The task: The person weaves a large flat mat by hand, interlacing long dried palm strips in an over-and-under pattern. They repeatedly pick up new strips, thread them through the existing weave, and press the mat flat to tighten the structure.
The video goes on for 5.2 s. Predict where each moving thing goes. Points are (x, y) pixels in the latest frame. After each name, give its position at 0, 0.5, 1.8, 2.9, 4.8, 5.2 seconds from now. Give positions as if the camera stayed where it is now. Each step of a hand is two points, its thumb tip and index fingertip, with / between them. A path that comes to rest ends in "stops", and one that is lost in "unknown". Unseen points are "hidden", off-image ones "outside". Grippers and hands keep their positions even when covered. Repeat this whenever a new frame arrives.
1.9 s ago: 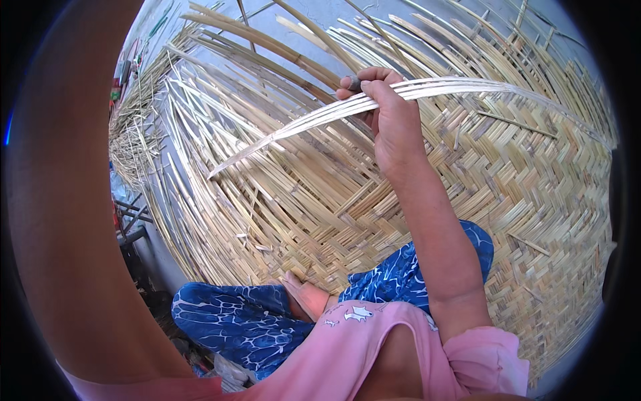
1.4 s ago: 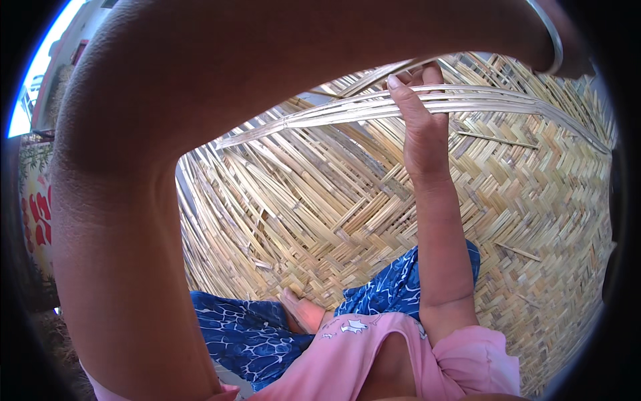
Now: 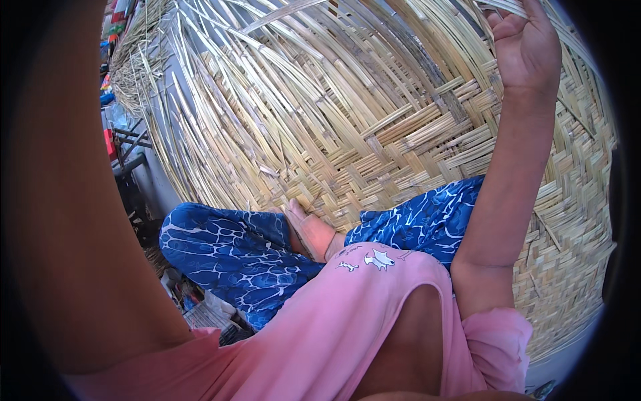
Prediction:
small bundle of dried palm strips: (511, 6) (293, 9) (568, 67) (584, 72) (540, 52) (540, 52)

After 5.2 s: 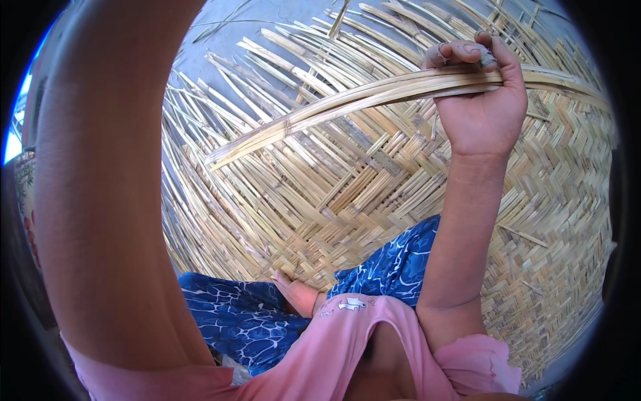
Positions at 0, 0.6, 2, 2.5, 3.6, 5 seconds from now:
small bundle of dried palm strips: (439, 82) (443, 83) (212, 254) (236, 266) (303, 277) (175, 270)
flat pale palm strip: (339, 20) outside hidden hidden hidden hidden
left hand: outside (351, 25)/(340, 22) (262, 330)/(254, 258) (225, 302)/(226, 293) (281, 307)/(280, 306) (211, 293)/(205, 282)
right hand: (493, 44)/(487, 43) (484, 45)/(470, 42) (190, 225)/(170, 202) (239, 252)/(235, 248) (291, 210)/(287, 205) unknown

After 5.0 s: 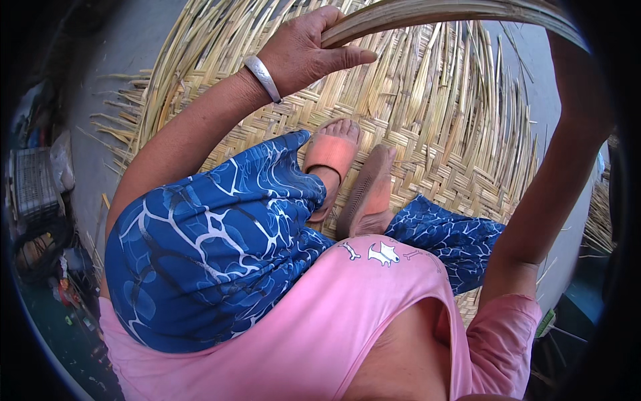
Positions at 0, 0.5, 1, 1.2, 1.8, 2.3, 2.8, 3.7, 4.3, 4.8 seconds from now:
small bundle of dried palm strips: (451, 9) (314, 21) outside outside (277, 103) (329, 79) (331, 67) (345, 62) (204, 56) (79, 193)
large bunch of loose long palm strips: (175, 60) (175, 60) (175, 60) (175, 60) (141, 151) (151, 179) (183, 207) (134, 253) stops
long bent golden palm strip: (106, 200) (106, 200) (106, 200) (106, 200) (106, 200) (106, 200) (106, 200) (152, 243) (111, 280) (48, 309)
left hand: (369, 64)/(352, 36) (315, 74)/(303, 52) (284, 62)/(271, 67) (204, 69)/(190, 80) (160, 124)/(138, 127) (174, 154)/(167, 152) (205, 141)/(204, 141) (153, 245)/(149, 253) (109, 279)/(110, 280) (43, 310)/(46, 308)

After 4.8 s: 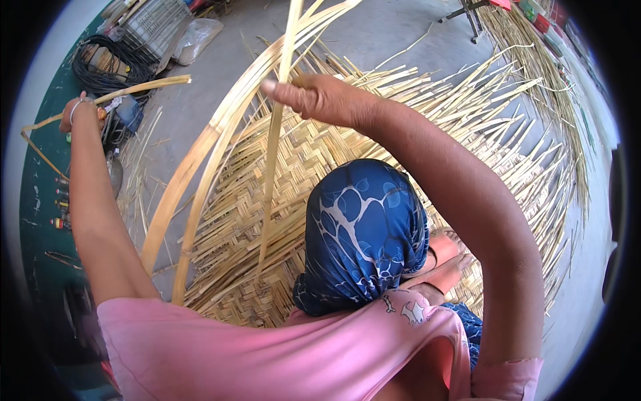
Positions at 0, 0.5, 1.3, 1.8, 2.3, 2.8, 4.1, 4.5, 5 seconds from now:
small bundle of dried palm strips: (252, 85) (295, 130) (295, 130) (295, 130) (295, 130) (295, 130) (295, 130) hidden hidden
long bent golden palm strip: (75, 110) (381, 14) (482, 174) (462, 220) (489, 300) (488, 298) (489, 236) (510, 290) (521, 319)
left hand: (76, 104)/(80, 107) outside/(379, 3) (422, 127)/(424, 135) (438, 166)/(436, 179) (442, 156)/(436, 167) (429, 133)/(424, 141) (426, 126)/(422, 136) (524, 170)/(513, 164) (501, 308)/(508, 306)
right hand: (274, 91)/(303, 102) (445, 97)/(420, 98) (542, 307)/(539, 305) (503, 358)/(500, 352) (500, 357)/(497, 354) (503, 353)/(498, 347) (509, 346)/(504, 342) (519, 337)/(513, 335) (520, 337)/(514, 336)

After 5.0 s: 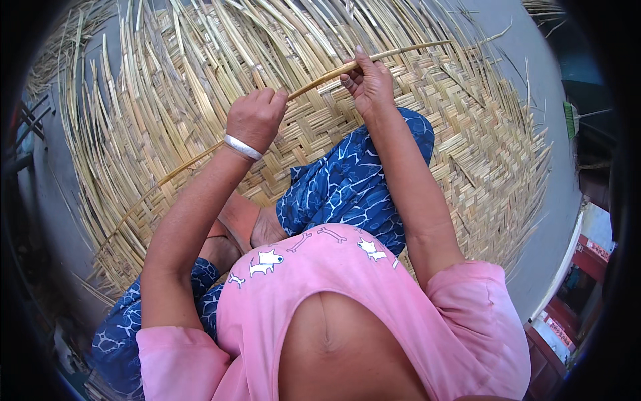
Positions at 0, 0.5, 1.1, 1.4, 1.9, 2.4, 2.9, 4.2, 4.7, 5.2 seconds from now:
long bent golden palm strip: (275, 102) (264, 106) (267, 120) (263, 116) (265, 120) (262, 111) (269, 114) (273, 111) (279, 108) (274, 105)
left hand: (285, 110)/(281, 99) (266, 112)/(258, 105) (288, 113)/(283, 108) (280, 108)/(275, 105) (292, 109)/(284, 108) (285, 107)/(275, 104) (290, 114)/(287, 105) (267, 122)/(257, 112) (276, 118)/(267, 120) (281, 124)/(268, 118)
right hand: (358, 49)/(358, 57) (351, 49)/(346, 56) (314, 78)/(312, 81) (310, 81)/(313, 84) (316, 81)/(317, 81) (314, 80)/(316, 81) (300, 96)/(299, 95) (310, 80)/(307, 86) (335, 66)/(333, 75) (332, 69)/(320, 71)

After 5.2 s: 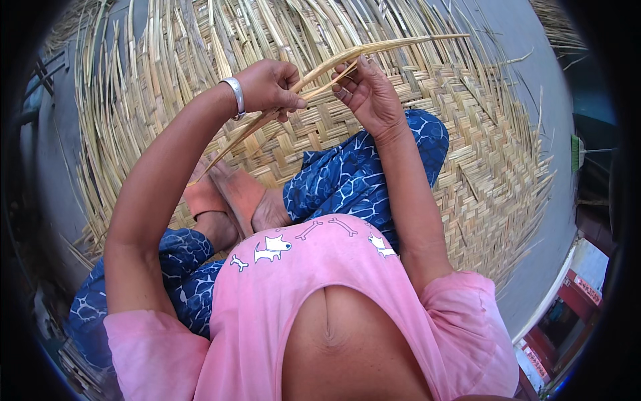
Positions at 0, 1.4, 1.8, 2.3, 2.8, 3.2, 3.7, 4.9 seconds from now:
long bent golden palm strip: (301, 85) (289, 97) (291, 101) (289, 104) (287, 113) (290, 124) (269, 116) (270, 82)
left hand: (305, 105)/(292, 98) (280, 117)/(276, 110) (285, 116)/(281, 112) (289, 121)/(290, 117) (282, 131)/(277, 132) (285, 141)/(279, 142) (256, 134)/(244, 134) (127, 133)/(123, 131)
right hand: (363, 60)/(351, 60) (310, 90)/(307, 90) (304, 94)/(302, 95) (299, 99)/(300, 100) (307, 100)/(303, 107) (301, 107)/(293, 111) (320, 85)/(314, 89) (339, 69)/(329, 75)

